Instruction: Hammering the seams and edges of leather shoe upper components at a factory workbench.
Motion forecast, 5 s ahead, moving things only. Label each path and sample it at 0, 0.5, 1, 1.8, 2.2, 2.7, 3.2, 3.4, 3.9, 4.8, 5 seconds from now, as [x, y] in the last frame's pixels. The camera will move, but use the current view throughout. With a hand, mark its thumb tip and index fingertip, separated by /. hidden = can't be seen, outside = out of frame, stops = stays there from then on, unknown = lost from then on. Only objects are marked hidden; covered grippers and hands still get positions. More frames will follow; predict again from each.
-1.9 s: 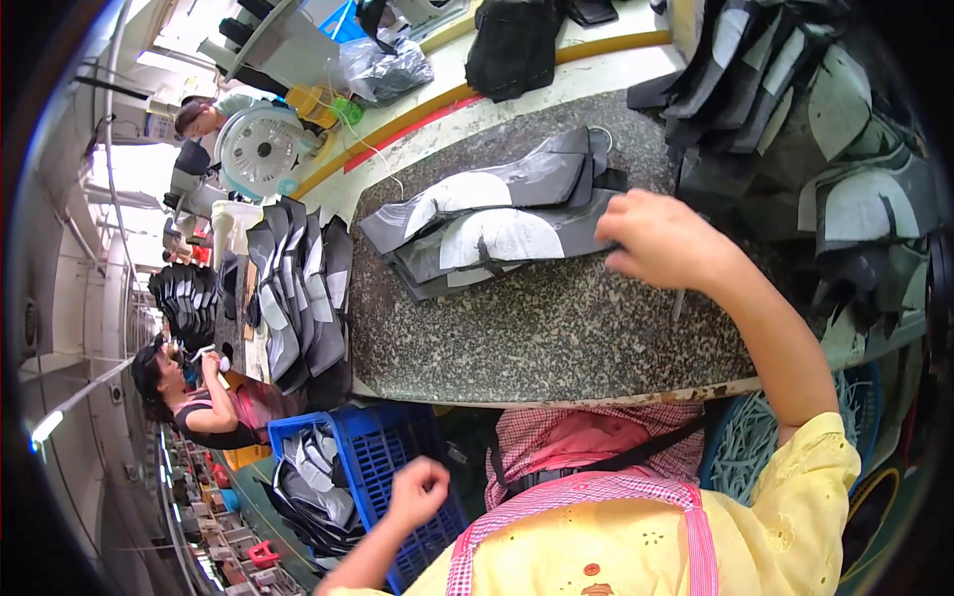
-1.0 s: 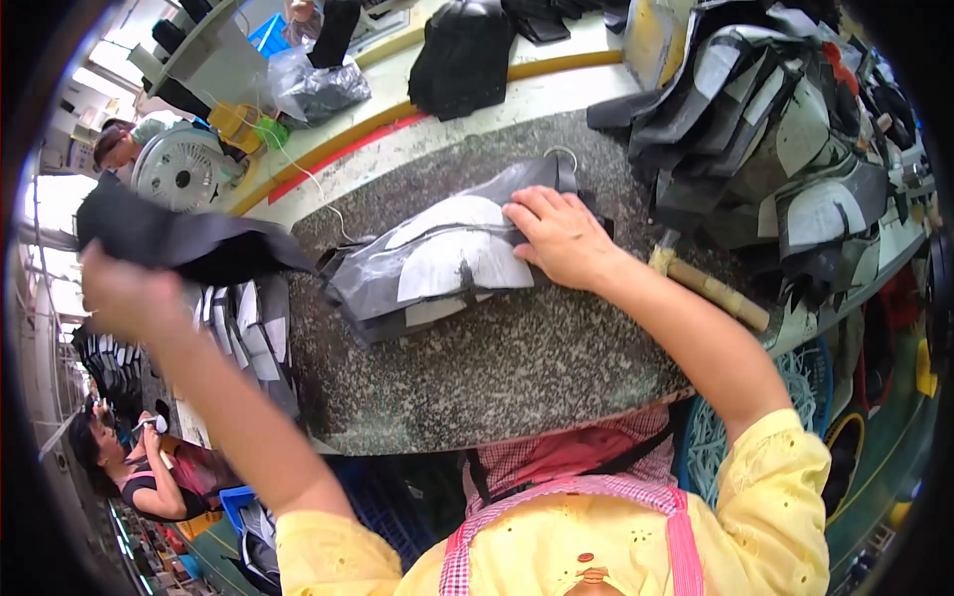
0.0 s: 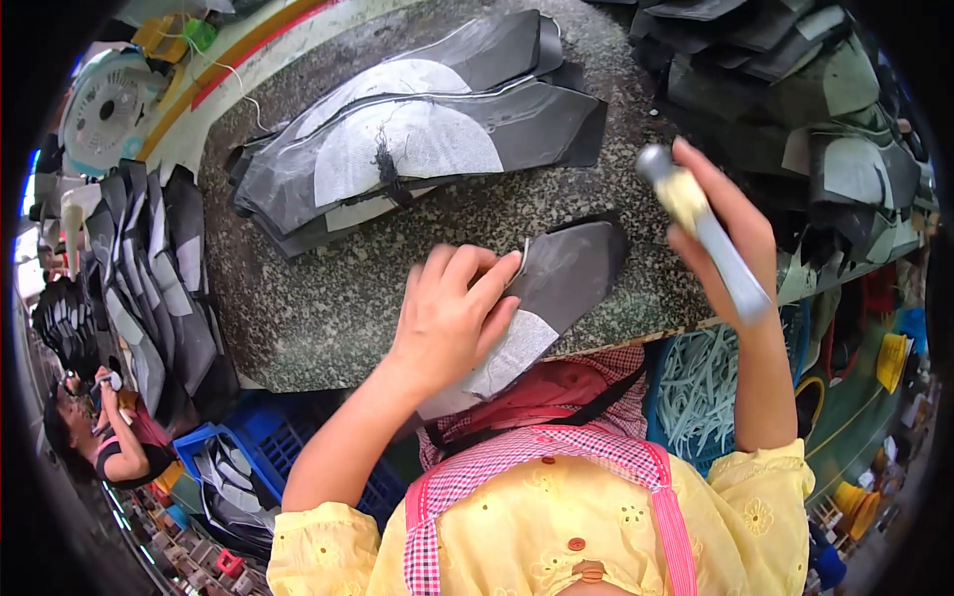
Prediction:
hammer with taped head and wooden handle: [686, 206] [609, 313] [615, 315] [607, 240] [602, 261] [651, 257] [565, 287] [568, 272] [592, 218] [588, 264] [603, 248]
black leather shoe upper with white patch: [499, 343] [476, 336] [480, 339] [476, 340] [478, 340] [462, 337] [471, 341] [481, 347] [522, 295] [538, 306] [536, 309]
left hand: [507, 301]/[517, 254] [538, 283]/[558, 240] [545, 264]/[557, 240] [529, 284]/[544, 259] [516, 296]/[538, 256] [522, 310]/[539, 277] [506, 320]/[527, 289] [494, 326]/[515, 298] [551, 272]/[565, 243] [523, 296]/[529, 272] [517, 308]/[525, 285]
right hand: [674, 223]/[673, 147] [616, 331]/[593, 271] [616, 337]/[597, 273] [624, 274]/[603, 213] [611, 291]/[594, 220] [610, 283]/[600, 205] [583, 312]/[568, 247] [584, 296]/[571, 239] [598, 244]/[608, 198] [594, 290]/[586, 247] [598, 272]/[594, 227]

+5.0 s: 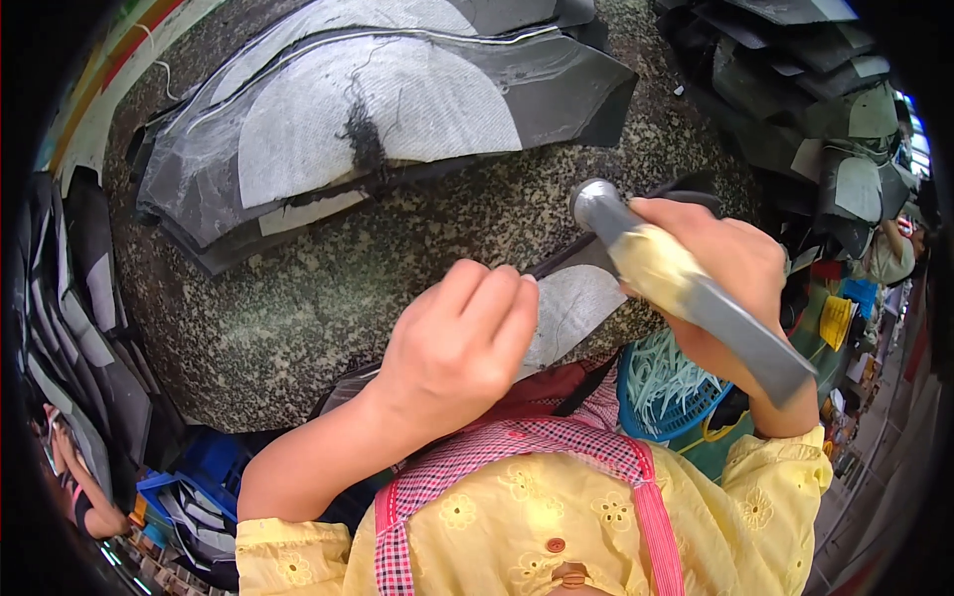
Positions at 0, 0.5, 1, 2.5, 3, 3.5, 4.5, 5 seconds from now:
hammer with taped head and wooden handle: [662, 268] [587, 317] [573, 320] [681, 355] [557, 355] [541, 343] [508, 356] [504, 358]
black leather shoe upper with white patch: [544, 317] [524, 329] [498, 347] [586, 315] [591, 301] [580, 304] [569, 301] [567, 301]
left hand: [515, 312]/[530, 288] [490, 329]/[508, 302] [456, 344]/[461, 323] [476, 345]/[492, 317] [445, 344]/[467, 321] [416, 342]/[432, 325] [420, 360]/[411, 341] [417, 362]/[409, 344]
right hand: [626, 279]/[628, 227] [596, 328]/[607, 299] [565, 334]/[592, 318] [600, 336]/[628, 312] [564, 347]/[578, 330] [553, 347]/[564, 322] [510, 368]/[523, 339] [496, 362]/[516, 341]

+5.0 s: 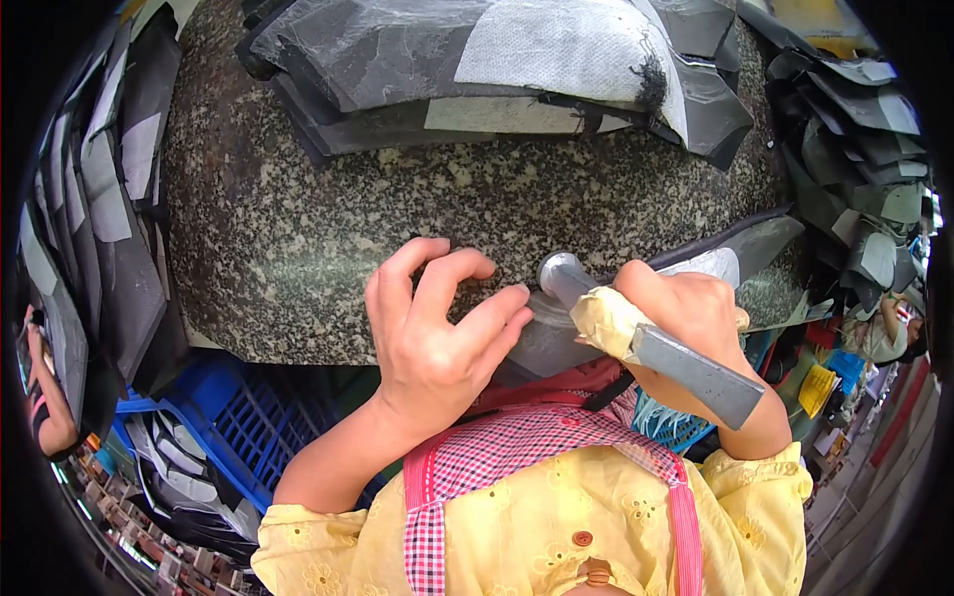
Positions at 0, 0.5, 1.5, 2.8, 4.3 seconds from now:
hammer with taped head and wooden handle: [614, 323] [682, 319] [784, 295] [639, 4] [666, 269]
black leather shoe upper with white patch: [569, 52] [569, 52] [569, 52] [569, 52] [511, 283]
left hand: [508, 317]/[512, 295] [517, 324]/[518, 308] [115, 145]/[98, 86] unknown
right hand: [602, 327]/[633, 307] [608, 312]/[648, 294] [736, 296]/[754, 284] outside [644, 295]/[653, 273]

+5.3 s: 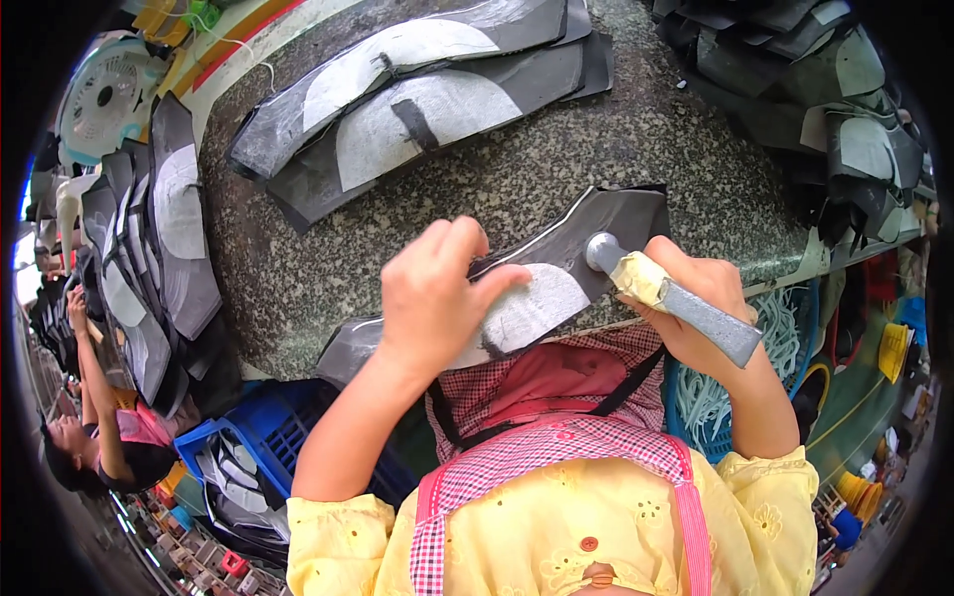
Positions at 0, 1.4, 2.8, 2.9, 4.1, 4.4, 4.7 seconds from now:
hammer with taped head and wooden handle: [644, 280] [653, 229] [637, 244] [638, 232] [635, 239] [616, 262] [633, 270]
black leather shoe upper with white patch: [514, 310] [509, 274] [505, 297] [506, 300] [547, 247] [537, 262] [532, 272]
left hand: [522, 273]/[485, 246] [557, 242]/[573, 212] [545, 276]/[557, 241] [537, 281]/[550, 249] [536, 266]/[544, 233] [530, 282]/[543, 247] [515, 291]/[526, 265]
right hand: [624, 296]/[651, 276] [653, 242]/[666, 216] [631, 253]/[644, 231] [628, 243]/[646, 223] [625, 246]/[648, 226] [610, 263]/[637, 238] [597, 257]/[623, 237]

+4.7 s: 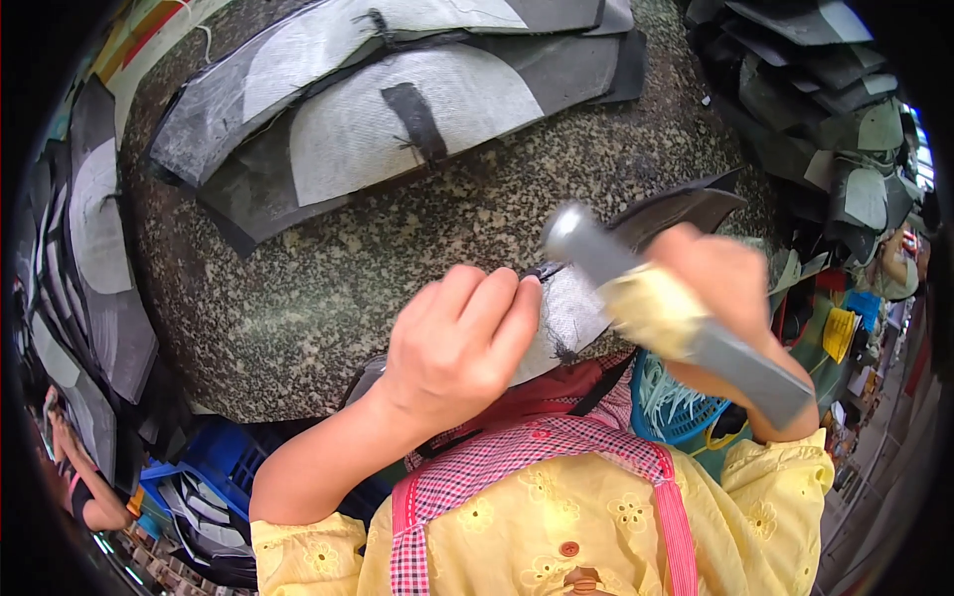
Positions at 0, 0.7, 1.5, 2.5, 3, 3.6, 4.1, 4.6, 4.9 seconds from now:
hammer with taped head and wooden handle: [656, 308] [639, 307] [719, 276] [604, 307] [582, 312] [561, 334] [539, 341] [573, 356] [707, 269]
black leather shoe upper with white patch: [559, 316] [550, 320] [622, 293] [629, 294] [625, 291] [633, 284] [636, 285] [623, 292] [615, 290]
left hand: [510, 310]/[528, 286] [477, 332]/[486, 315] [516, 324]/[542, 297] [465, 330]/[488, 308] [454, 322]/[462, 304] [461, 341]/[461, 320] [470, 348]/[470, 329] [454, 346]/[427, 327] [536, 315]/[545, 269]
right hand: [616, 288]/[649, 273] [574, 319]/[599, 293] [649, 316]/[696, 278] [585, 336]/[620, 300] [570, 337]/[597, 305] [545, 354]/[577, 323] [541, 331]/[571, 308] [514, 347]/[553, 307] [642, 290]/[687, 275]

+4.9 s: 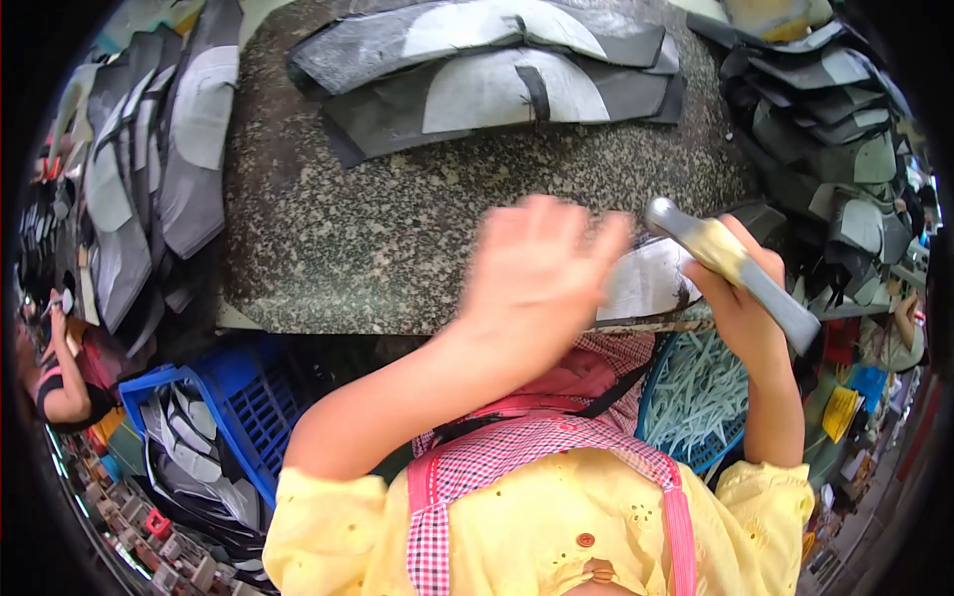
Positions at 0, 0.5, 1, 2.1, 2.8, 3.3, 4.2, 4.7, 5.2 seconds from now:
hammer with taped head and wooden handle: [720, 250] [702, 179] [648, 107] [672, 316] [726, 275] [717, 258] [680, 283] [689, 269] [699, 307]
black leather shoe upper with white patch: [644, 279] [107, 196] [102, 173] stops
black leather shoe upper with white patch: [504, 27] [504, 27] [484, 31] [552, 304] [561, 300] [558, 303] [547, 304] [545, 313] [564, 316]
left hand: [576, 287]/[591, 242] [98, 194]/[85, 182] [561, 66]/[576, 47] [611, 242]/[631, 218] [606, 260]/[632, 237] [607, 263]/[625, 238] [592, 275]/[610, 242] [585, 293]/[608, 266] [567, 300]/[592, 274]
right hand: [668, 263]/[704, 258] [671, 196]/[694, 190] [625, 118]/[649, 114] [657, 329]/[684, 309] [687, 287]/[717, 262] [676, 281]/[711, 259] [658, 298]/[689, 275] [662, 288]/[694, 268] [663, 289]/[685, 272]

